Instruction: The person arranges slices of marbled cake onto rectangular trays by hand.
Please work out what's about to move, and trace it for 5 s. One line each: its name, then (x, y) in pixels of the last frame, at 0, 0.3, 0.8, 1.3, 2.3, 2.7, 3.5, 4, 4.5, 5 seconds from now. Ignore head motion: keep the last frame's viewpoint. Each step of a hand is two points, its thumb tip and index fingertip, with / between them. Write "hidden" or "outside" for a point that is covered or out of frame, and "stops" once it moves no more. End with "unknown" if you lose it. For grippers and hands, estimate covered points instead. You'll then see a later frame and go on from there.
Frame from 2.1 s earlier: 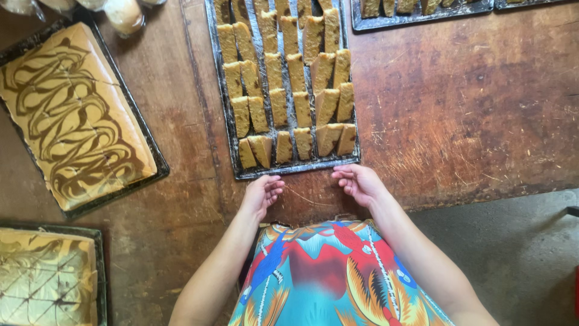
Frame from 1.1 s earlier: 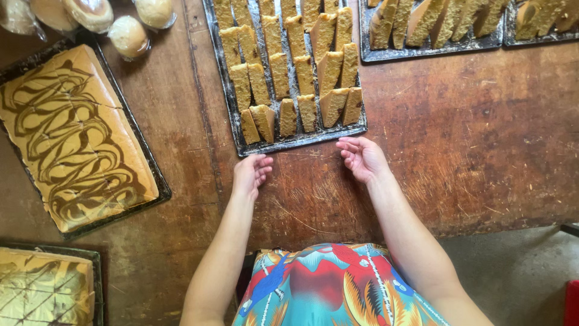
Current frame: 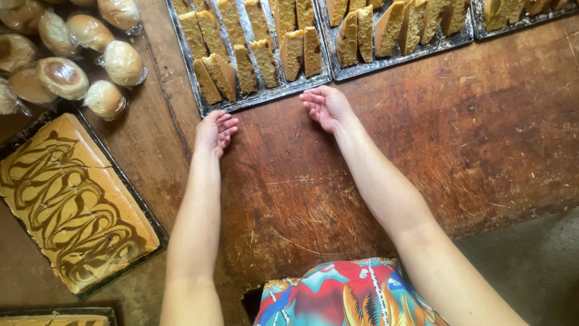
metal tray of upright cake slices: (249, 32) (219, 46) stops
black tray of marbled cake: (77, 201) (77, 201) (77, 201) (77, 201) (77, 201) (42, 189) (119, 225) (195, 231) (308, 211) (424, 189)
left hand: (222, 112)/(230, 117) (280, 175)/(285, 174) (281, 232)/(284, 227) (244, 305)/(246, 298) outside (1, 293)/(17, 295) outside outside (277, 322)/(271, 315) (374, 276)/(364, 274)
right hand: (312, 90)/(306, 92) (312, 175)/(306, 170) (367, 256)/(361, 249) (353, 306)/(347, 298) (172, 279)/(174, 273) (134, 237)/(138, 224) (209, 237)/(207, 235) (295, 269)/(292, 265) (417, 280)/(413, 279) (517, 287)/(523, 283)

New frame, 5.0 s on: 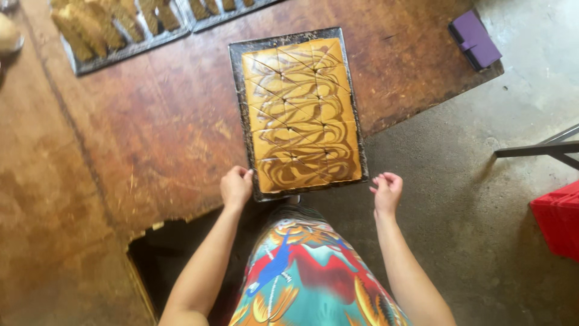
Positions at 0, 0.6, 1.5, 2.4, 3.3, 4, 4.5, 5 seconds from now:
black tray of marbled cake: (300, 114) (350, 65) (354, 45) (357, 28) (356, 19) outside stops
marbled cake slice: hidden hidden hidden hidden (310, 31) (302, 20) outside outside
marbled cake slice: hidden hidden hidden hidden (304, 43) (300, 30) (309, 3) outside
left hand: (250, 170)/(246, 174) (305, 115)/(298, 119) (324, 115)/(319, 121) (325, 109)/(315, 115) (318, 97)/(306, 97) (298, 34)/(291, 36) (309, 24)/(296, 29) (303, 21)/(295, 24)
right hand: (380, 177)/(385, 174) (399, 147)/(399, 149) (425, 112)/(421, 116) (423, 90)/(420, 93) (395, 50)/(397, 50) (299, 26)/(296, 18) (312, 2)/outside outside

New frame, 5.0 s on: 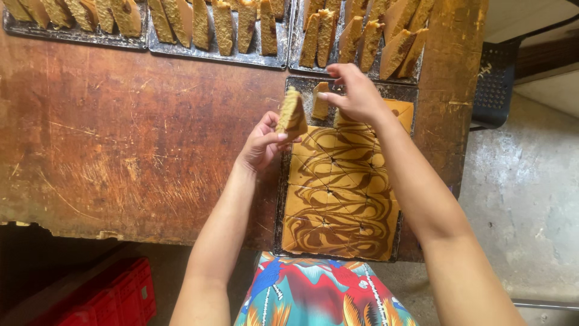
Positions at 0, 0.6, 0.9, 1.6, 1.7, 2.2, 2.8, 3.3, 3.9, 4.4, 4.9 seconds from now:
marbled cake slice: (320, 101) (315, 90) stops
marbled cake slice: (291, 114) (300, 89) stops
marbled cake slice: (318, 136) (311, 130) (304, 127) (312, 121) (311, 118) (312, 126) (314, 120) stops
marbled cake slice: (304, 147) (304, 147) (298, 142) (299, 135) (294, 137) (277, 144) (292, 121) stops
marbled cake slice: hidden hidden hidden hidden hidden (308, 159) (302, 154) (314, 149) stops
marbled cake slice: hidden hidden hidden hidden hidden (290, 169) (290, 169) (299, 164) (292, 148) (298, 141) (297, 148)
left hand: (285, 135)/(282, 120) (301, 107)/(292, 75) (289, 145)/(287, 121) (303, 137)/(288, 117) (296, 146)/(287, 124) (272, 158)/(271, 149) (293, 134)/(288, 107) (304, 161)/(298, 149) (297, 159)/(285, 142) (308, 151)/(294, 126) (297, 162)/(287, 158)
right hand: (319, 94)/(327, 71) (298, 135)/(307, 121) (301, 138)/(301, 118) (320, 124)/(316, 107) (319, 124)/(317, 108) (315, 128)/(317, 112) (293, 167)/(301, 148) (319, 149)/(312, 137) (320, 151)/(316, 136) (298, 180)/(305, 169) (311, 185)/(305, 169)

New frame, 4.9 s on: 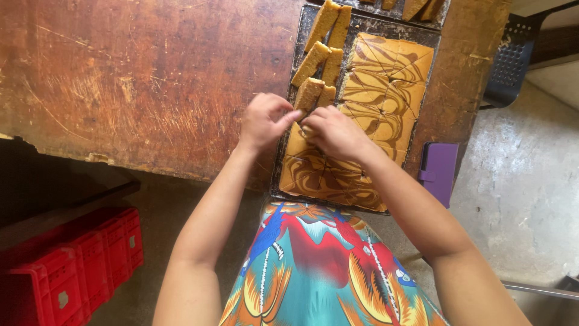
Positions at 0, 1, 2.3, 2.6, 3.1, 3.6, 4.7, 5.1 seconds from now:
marbled cake slice: (297, 145) (302, 123) (292, 121) stops
marbled cake slice: (308, 168) (308, 168) (356, 133) (348, 152) (313, 170) (304, 174) (318, 126) (318, 126)
marbled cake slice: (291, 179) (291, 179) (304, 175) (300, 175) (290, 174) (286, 173) (298, 123) (298, 123)
marbled cake slice: hidden hidden hidden hidden hidden (376, 48) (373, 33) (379, 14)
marbled cake slice: hidden hidden hidden hidden hidden (361, 53) (361, 53) (358, 41)
left hand: (299, 115)/(288, 110) (310, 139)/(294, 115) (302, 193)/(292, 179) (295, 189)/(288, 167) (286, 174)/(286, 147) (293, 161)/(303, 143) (277, 63)/(277, 31) (356, 52)/(351, 39)
right hand: (310, 143)/(307, 125) (319, 163)/(321, 146) (365, 140)/(372, 123) (357, 156)/(368, 131) (309, 176)/(316, 149) (302, 170)/(307, 150) (350, 36)/(371, 22) (375, 2)/outside

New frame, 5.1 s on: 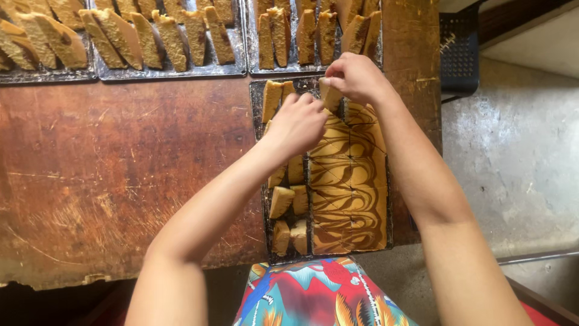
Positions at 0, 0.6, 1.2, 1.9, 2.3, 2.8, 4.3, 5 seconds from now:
marbled cake slice: (319, 115) (318, 71) (313, 86) (301, 83) stops
marbled cake slice: hidden (336, 127) (324, 119) (335, 112) stops
marbled cake slice: hidden (321, 139) (321, 139) (328, 130) (304, 118) (309, 117) (313, 121) (313, 121)
marbled cake slice: hidden hidden hidden hidden (331, 156) (317, 147) (340, 154) (340, 154)
marbled cake slice: hidden hidden hidden hidden (315, 169) (315, 169) (308, 145) (317, 154)
marbled cake slice: hidden hidden hidden hidden hidden (331, 185) (313, 183) (321, 172)
left hand: (320, 133)/(312, 121) (322, 77)/(332, 46) (304, 89)/(312, 74) (317, 142)/(325, 123) (319, 105)/(307, 100) (306, 119)/(307, 108) (304, 151)/(306, 131) (308, 209)/(305, 188)
right hand: (323, 84)/(328, 76) (336, 81)/(341, 55) (318, 134)/(326, 114) (340, 117)/(332, 105) (326, 146)/(325, 133) (316, 163)/(312, 142) (310, 195)/(314, 172) (330, 180)/(323, 162)

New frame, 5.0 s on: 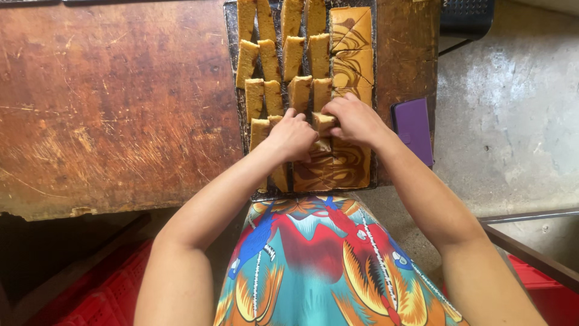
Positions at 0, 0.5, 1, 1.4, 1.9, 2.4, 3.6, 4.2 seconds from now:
marbled cake slice: (323, 122) (332, 139) (341, 136) (357, 131) stops
marbled cake slice: (317, 145) (313, 134) (323, 134) (334, 130) stops
marbled cake slice: (319, 168) (319, 168) (319, 168) (319, 168) (327, 167) (346, 162) (345, 168) (346, 172)
marbled cake slice: (305, 182) (305, 182) (305, 182) (305, 182) (305, 182) (335, 182) (325, 169) (327, 170)
left hand: (308, 164)/(305, 143) (319, 138)/(319, 114) (317, 132)/(320, 118) (323, 131)/(326, 105) (307, 126)/(296, 104) (337, 182)/(337, 176) (322, 161)/(329, 154) (361, 98)/(385, 74)
right hand: (332, 133)/(325, 115) (343, 141)/(342, 115) (345, 140)/(343, 122) (342, 164)/(345, 143) (326, 186)/(329, 157) (357, 168)/(351, 153) (352, 168)/(348, 146) (428, 37)/(425, 31)

